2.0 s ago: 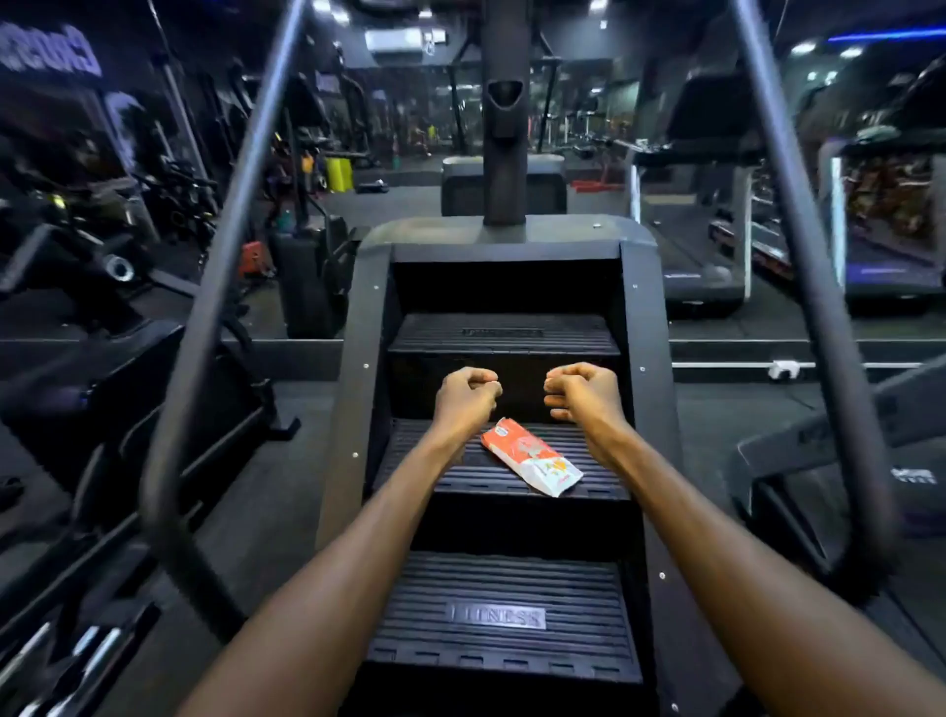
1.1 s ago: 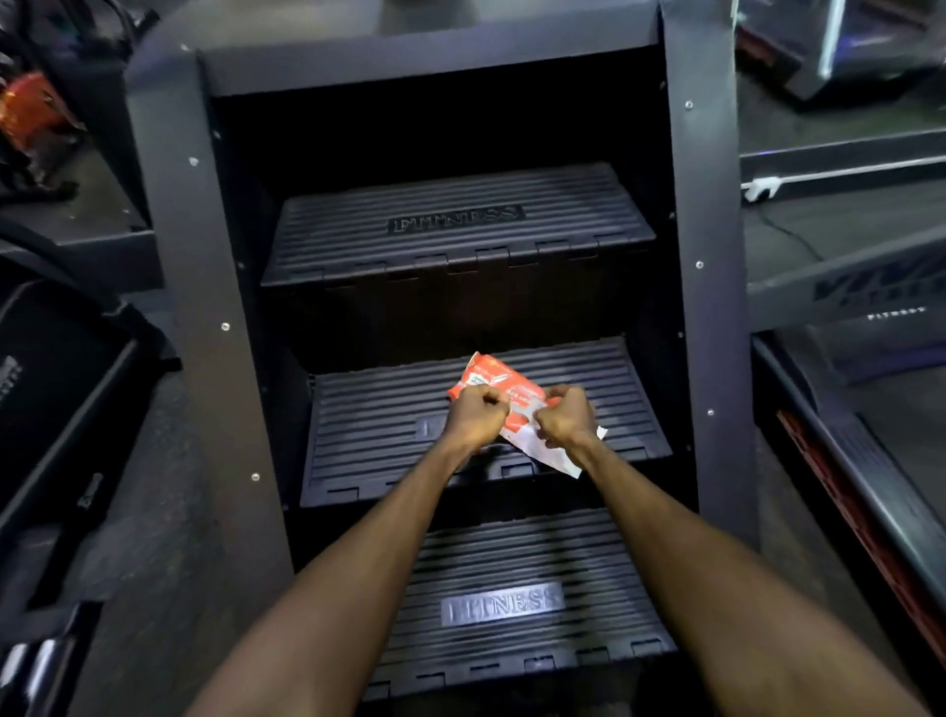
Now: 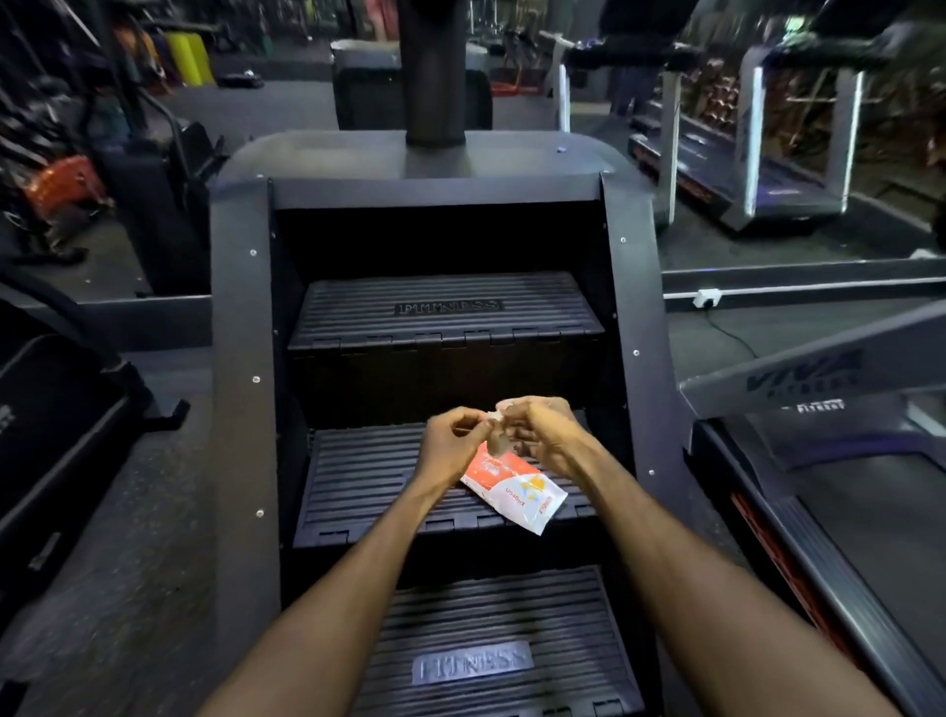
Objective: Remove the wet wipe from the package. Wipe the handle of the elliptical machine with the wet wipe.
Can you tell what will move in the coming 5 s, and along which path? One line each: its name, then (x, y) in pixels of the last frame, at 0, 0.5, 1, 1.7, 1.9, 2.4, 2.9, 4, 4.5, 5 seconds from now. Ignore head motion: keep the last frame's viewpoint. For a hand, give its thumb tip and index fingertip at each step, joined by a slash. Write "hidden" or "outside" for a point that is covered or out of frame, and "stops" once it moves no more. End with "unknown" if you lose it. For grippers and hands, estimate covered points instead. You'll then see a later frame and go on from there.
white wet wipe: (497, 435) (462, 484) outside hidden hidden hidden hidden outside outside outside
left hand: (491, 424)/(491, 422) (437, 478)/(428, 475) outside unknown
right hand: (505, 421)/(497, 412) (469, 493)/(468, 490) outside unknown

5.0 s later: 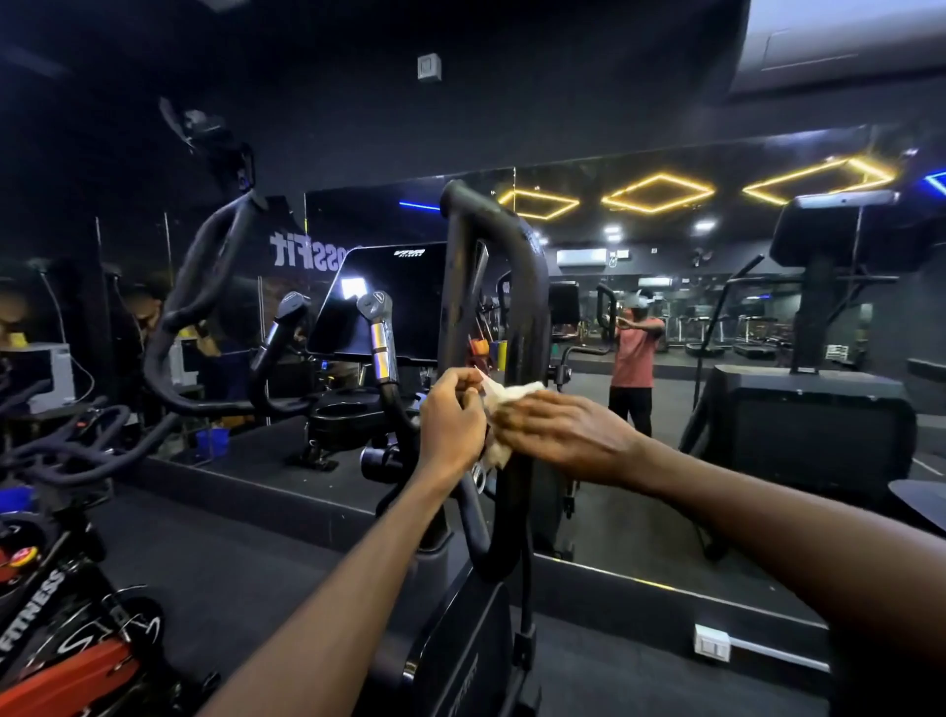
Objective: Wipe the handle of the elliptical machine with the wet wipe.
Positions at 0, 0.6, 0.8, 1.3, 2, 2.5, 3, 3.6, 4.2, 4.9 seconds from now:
white wet wipe: (506, 409) (502, 348) (502, 350) (510, 293) (532, 298) (537, 293) (513, 234) (497, 247) (517, 263) (472, 223)
left hand: (468, 392)/(482, 378) (475, 370)/(491, 357) (474, 365)/(490, 351) (472, 354)/(483, 337) (502, 338)/(509, 327) (505, 318)/(507, 313) (509, 318)/(510, 313) (465, 285)/(472, 271) (462, 250)/(457, 223) (461, 242)/(448, 226)
right hand: (533, 432)/(502, 422) (528, 365)/(504, 352) (530, 350)/(509, 341) (538, 302)/(524, 296) (554, 310)/(549, 275) (558, 303)/(544, 286) (544, 243)/(528, 220) (525, 245)/(509, 239) (531, 256)/(520, 256) (493, 215)/(477, 218)

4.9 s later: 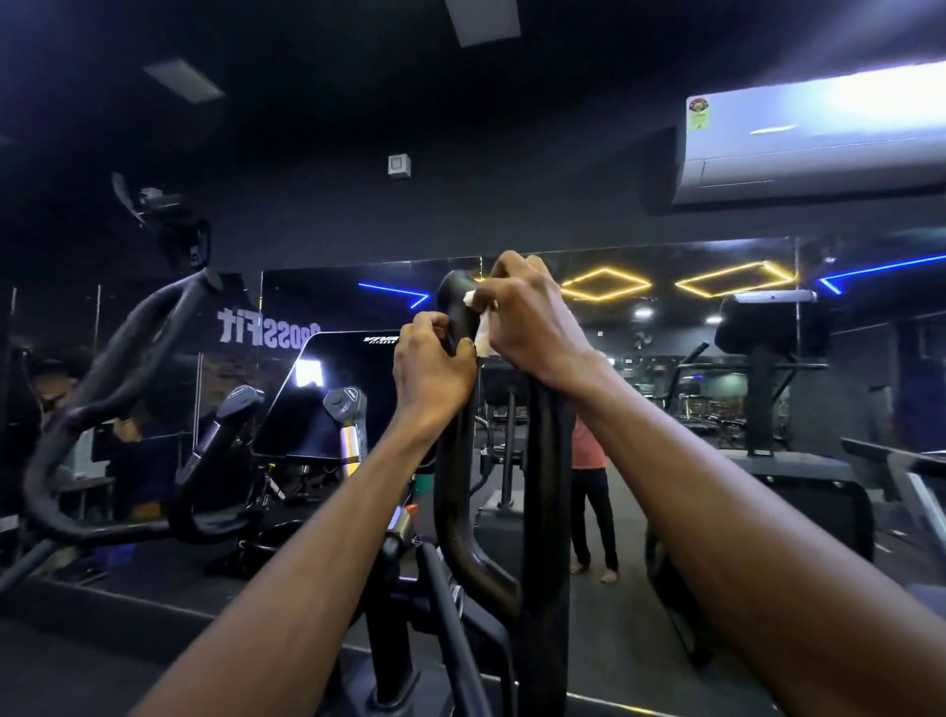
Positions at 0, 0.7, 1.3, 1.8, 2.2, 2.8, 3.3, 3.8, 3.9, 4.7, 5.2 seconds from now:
white wet wipe: (479, 319) (462, 294) (446, 311) (429, 331) (436, 332) (440, 376) (448, 369) (427, 433) (441, 411) (449, 503) (449, 535)
left hand: (464, 339)/(448, 320) (463, 342)/(449, 338) (452, 356)/(446, 363) (422, 378)/(433, 375) (424, 379)/(427, 373) (419, 389)/(436, 375) (426, 401)/(444, 394) (405, 422)/(424, 417) (399, 431)/(418, 426) (409, 474)/(429, 469) (417, 498)/(433, 481)
right hand: (504, 311)/(485, 313) (483, 295)/(467, 286) (464, 311)/(457, 301) (460, 334)/(455, 327) (466, 358)/(450, 319) (458, 359)/(460, 362) (452, 409)/(455, 405) (447, 440)/(435, 435) (456, 439)/(442, 430) (457, 545)/(451, 544) (473, 594)/(461, 592)

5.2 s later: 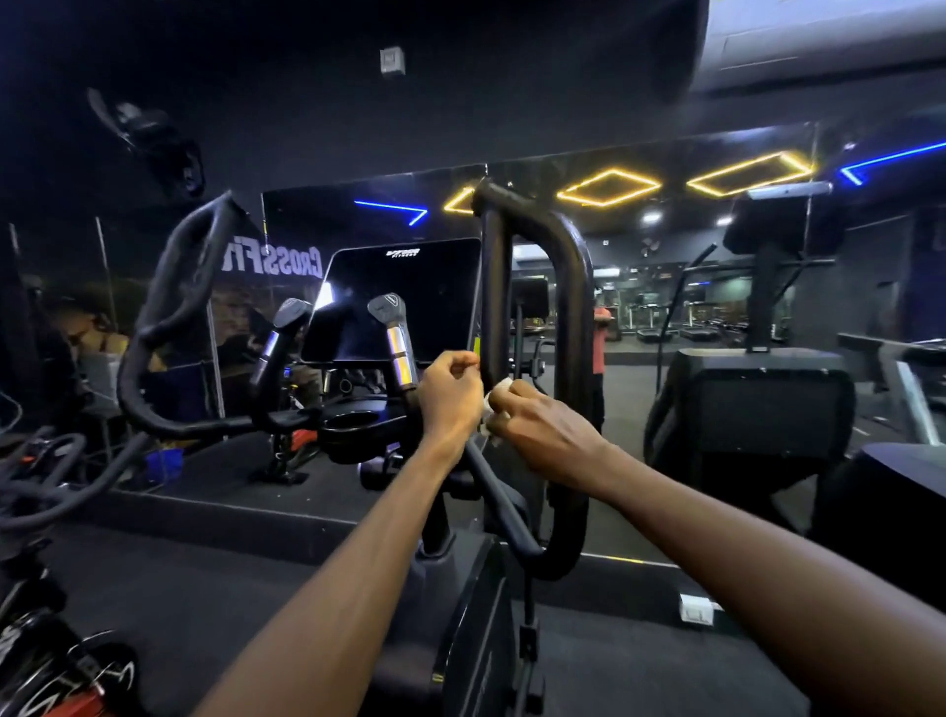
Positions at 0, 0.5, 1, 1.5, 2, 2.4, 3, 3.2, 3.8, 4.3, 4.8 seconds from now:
white wet wipe: (497, 398) (523, 424) (504, 394) (504, 312) (506, 270) (508, 254) (511, 277) (499, 299) (522, 261) (528, 242) (531, 239)
left hand: (468, 373)/(480, 360) (472, 376)/(483, 358) (472, 373)/(480, 357) (478, 354)/(480, 344) (482, 328)/(480, 318) (483, 328)/(482, 320) (484, 332)/(486, 320) (482, 325)/(481, 322) (526, 274)/(534, 271) (541, 249)/(554, 261) (538, 253)/(550, 273)
right hand: (518, 437)/(508, 437) (537, 432)/(529, 424) (522, 402)/(507, 398) (514, 317)/(511, 304) (506, 299)/(508, 265) (508, 269)/(494, 271) (507, 284)/(491, 292) (510, 301)/(495, 298) (559, 261)/(554, 236) (577, 252)/(573, 233) (593, 261)/(584, 243)

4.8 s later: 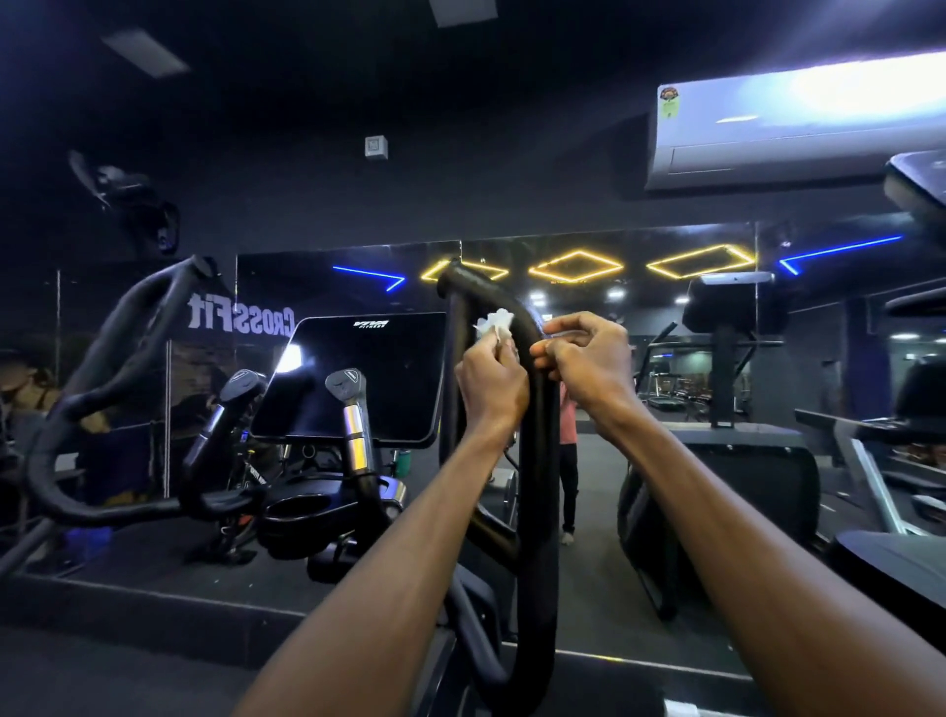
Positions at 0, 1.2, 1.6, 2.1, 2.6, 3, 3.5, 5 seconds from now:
white wet wipe: (495, 325) (517, 468) (516, 524) (524, 522) (521, 509) (516, 559) (514, 578) (560, 469)
left hand: (503, 339)/(515, 359) (526, 480)/(529, 463) (514, 551)/(526, 538) (513, 561)/(520, 527) (478, 543)/(492, 523) (478, 535)/(489, 512) (475, 528)/(482, 503) (511, 492)/(514, 486)
right hand: (558, 350)/(549, 331) (546, 405)/(561, 369) (544, 440)/(560, 404) (550, 506)/(545, 506) (552, 537)/(542, 501) (540, 606)/(525, 586) (542, 591)/(532, 583) (566, 497)/(560, 466)

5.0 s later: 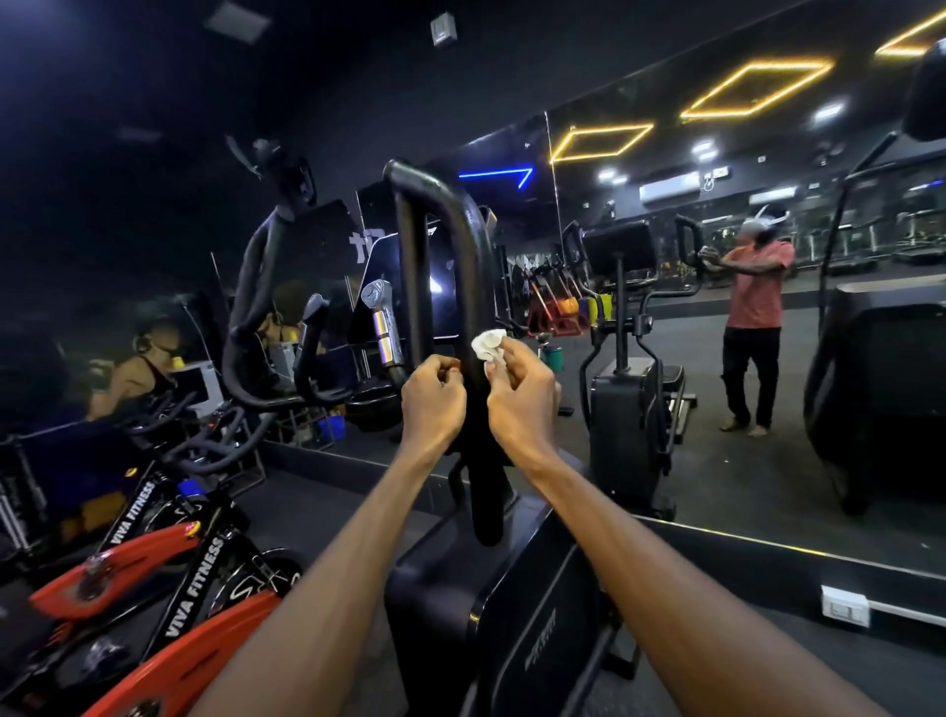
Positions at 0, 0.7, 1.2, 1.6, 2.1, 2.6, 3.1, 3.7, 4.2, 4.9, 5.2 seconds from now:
white wet wipe: (491, 347) (478, 291) (471, 237) (459, 209) (433, 171) (431, 156) (435, 171) (470, 186) (475, 231) (486, 279) (494, 320)
left hand: (451, 371)/(463, 366) (452, 340)/(462, 334) (445, 290)/(452, 281) (450, 231)/(449, 234) (443, 208)/(437, 202) (438, 179)/(421, 171) (440, 176)/(429, 179) (442, 188)/(451, 188) (455, 212)/(440, 211) (470, 271)/(447, 272) (474, 316)/(451, 312)
right hand: (497, 372)/(493, 345) (485, 313)/(482, 275) (487, 274)/(474, 225) (474, 230)/(454, 202) (454, 185)/(427, 173) (425, 181)/(415, 174) (425, 175)/(423, 189) (489, 209)/(458, 192) (490, 267)/(477, 215) (497, 321)/(491, 265) (504, 355)/(506, 310)

